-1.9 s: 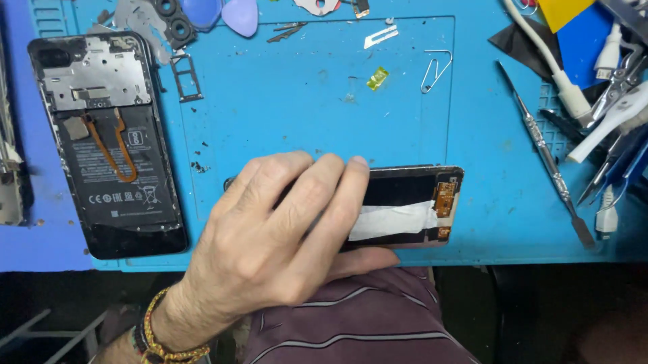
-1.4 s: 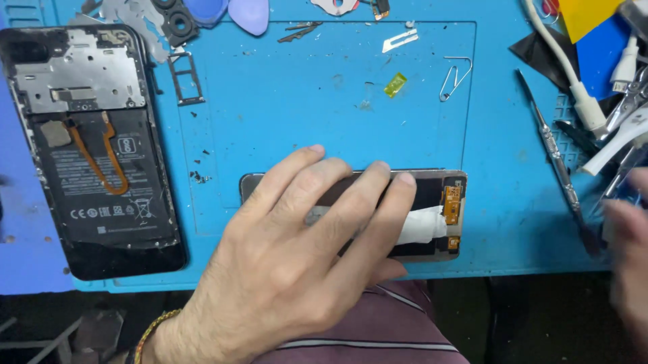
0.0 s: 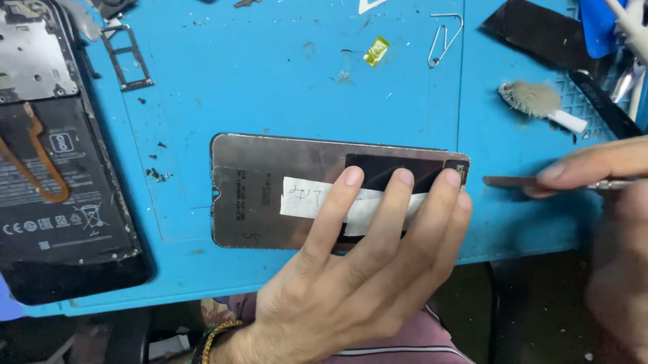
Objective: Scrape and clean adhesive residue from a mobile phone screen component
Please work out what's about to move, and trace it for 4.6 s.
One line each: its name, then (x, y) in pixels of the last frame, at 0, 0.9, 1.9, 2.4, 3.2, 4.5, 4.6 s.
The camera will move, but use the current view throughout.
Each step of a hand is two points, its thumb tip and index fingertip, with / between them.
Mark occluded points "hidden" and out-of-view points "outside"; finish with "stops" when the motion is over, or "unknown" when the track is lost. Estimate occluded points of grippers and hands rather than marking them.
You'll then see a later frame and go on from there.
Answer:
phone screen panel with white label: (339, 196) (349, 202) (343, 200) (352, 209) (352, 204) stops
metal scraping spatula: (607, 184) (599, 183) hidden hidden (623, 189) (602, 196) (599, 192)
left hand: (462, 238)/(463, 196) (451, 246)/(468, 202) (447, 251)/(475, 197) (467, 241)/(481, 210) (471, 242)/(472, 214) (463, 248)/(472, 206) (462, 247)/(474, 205)
right hand: outside/(555, 182) (569, 163)/(548, 172) outside outside (546, 163)/(588, 169) (553, 163)/(572, 188) (550, 162)/(573, 185)

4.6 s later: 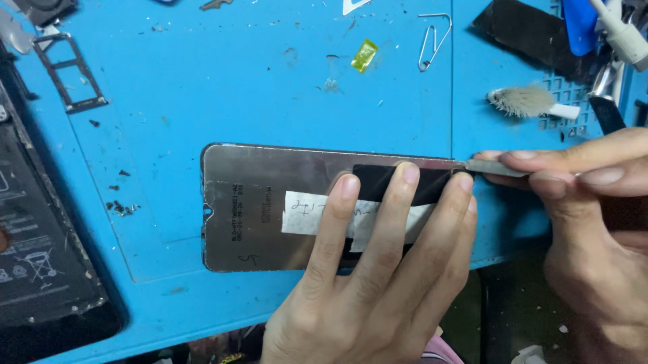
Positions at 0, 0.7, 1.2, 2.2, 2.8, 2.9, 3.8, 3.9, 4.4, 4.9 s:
metal scraping spatula: (592, 180) (591, 178) (595, 185) (586, 179) (580, 186) (594, 187) (587, 187) (586, 189) (576, 188) (576, 188)
left hand: (464, 249)/(472, 203) (471, 251)/(473, 208) (477, 253)/(476, 207) (468, 254)/(467, 210) (470, 261)/(470, 212) stops
right hand: (543, 151)/(568, 175) (538, 148)/(567, 172) (539, 152)/(565, 178) (527, 157)/(549, 190) (519, 155)/(563, 184) (526, 158)/(538, 186) (526, 157)/(529, 179) (523, 157)/(529, 180) (527, 161)/(558, 184) (531, 160)/(542, 186)

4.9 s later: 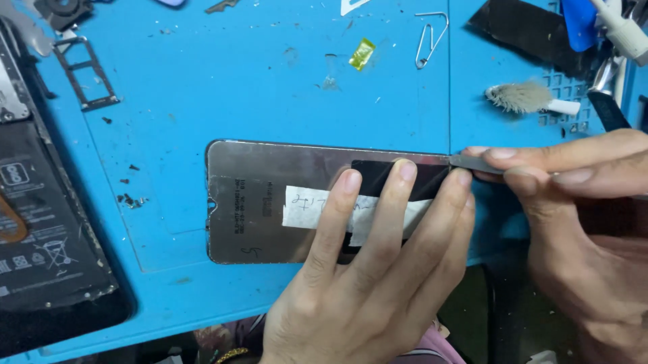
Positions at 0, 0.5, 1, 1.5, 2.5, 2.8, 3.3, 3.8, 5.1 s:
phone screen panel with white label: (337, 206) (337, 205) (339, 206) (340, 208) (338, 206) (339, 204) (346, 209) (347, 205) (380, 159)
metal scraping spatula: (575, 179) (584, 178) (589, 180) (586, 179) (565, 178) (575, 179) (578, 181) (624, 143) (618, 165)
left hand: (466, 250)/(469, 202) (466, 251)/(467, 202) (464, 253)/(469, 201) (465, 249)/(469, 204) (458, 254)/(470, 200) (457, 256)/(470, 200) (464, 251)/(474, 202) (465, 248)/(482, 205) (504, 226)/(515, 187)
right hand: (530, 152)/(542, 177) (523, 148)/(552, 176) (529, 146)/(530, 176) (525, 152)/(522, 174) (506, 149)/(510, 180) (507, 154)/(513, 180) (509, 149)/(500, 168) (557, 122)/(534, 135) (553, 157)/(548, 151)

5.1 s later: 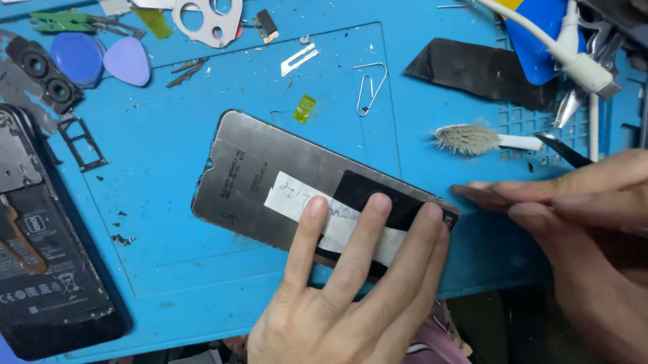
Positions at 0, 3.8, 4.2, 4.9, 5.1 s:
phone screen panel with white label: (321, 205) (321, 207) (323, 212) (317, 220) (319, 219)
metal scraping spatula: (577, 207) hidden (576, 219) (577, 224) (565, 220)
left hand: (432, 275)/(452, 234) (434, 266)/(450, 233) (436, 270)/(451, 237) (436, 282)/(446, 249) (430, 287)/(447, 248)

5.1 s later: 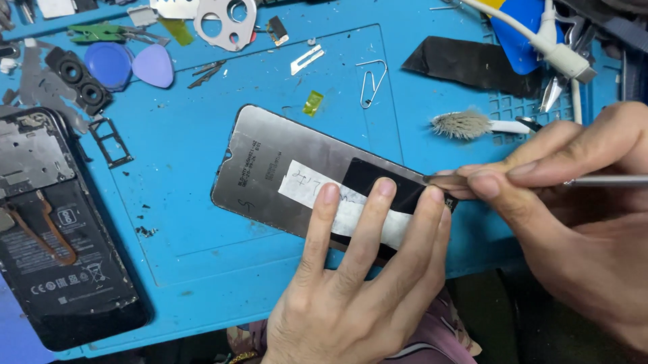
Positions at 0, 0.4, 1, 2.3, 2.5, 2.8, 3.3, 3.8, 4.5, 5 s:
metal scraping spatula: (557, 181) (568, 182) (563, 187) (560, 194) (562, 186) (558, 183) (563, 194) (560, 185) (562, 181) (570, 181)
right hand: (472, 164)/(524, 174) (482, 178)/(543, 169) (476, 161)/(487, 188) (479, 162)/(478, 189) (478, 160)/(473, 179) (476, 163)/(480, 182) (475, 164)/(494, 202) (475, 158)/(472, 179) (480, 155)/(482, 174) (485, 159)/(479, 180)

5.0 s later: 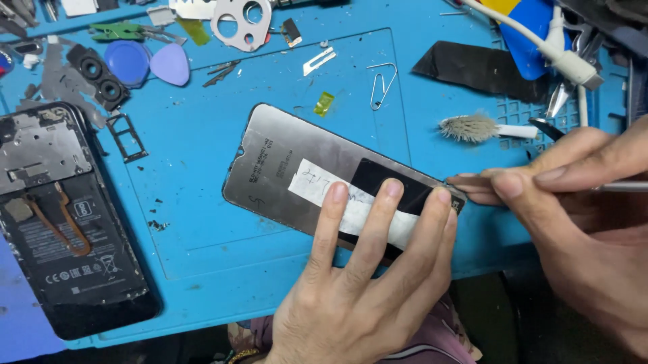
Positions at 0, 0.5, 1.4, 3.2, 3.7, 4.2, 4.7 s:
metal scraping spatula: (575, 185) (575, 195) (571, 192) (489, 227) (558, 229) (602, 230) (549, 186)
left hand: (443, 254)/(453, 217) (444, 257)/(456, 217) (444, 257)/(453, 218) (430, 276)/(444, 218) (440, 257)/(456, 208) (459, 235)/(464, 217) (424, 236)/(426, 207)
right hand: (491, 162)/(485, 182) (489, 162)/(495, 189) (487, 167)/(520, 191) (485, 202)/(456, 170) (569, 185)/(611, 214) (617, 305)/(521, 207) (499, 177)/(494, 169)

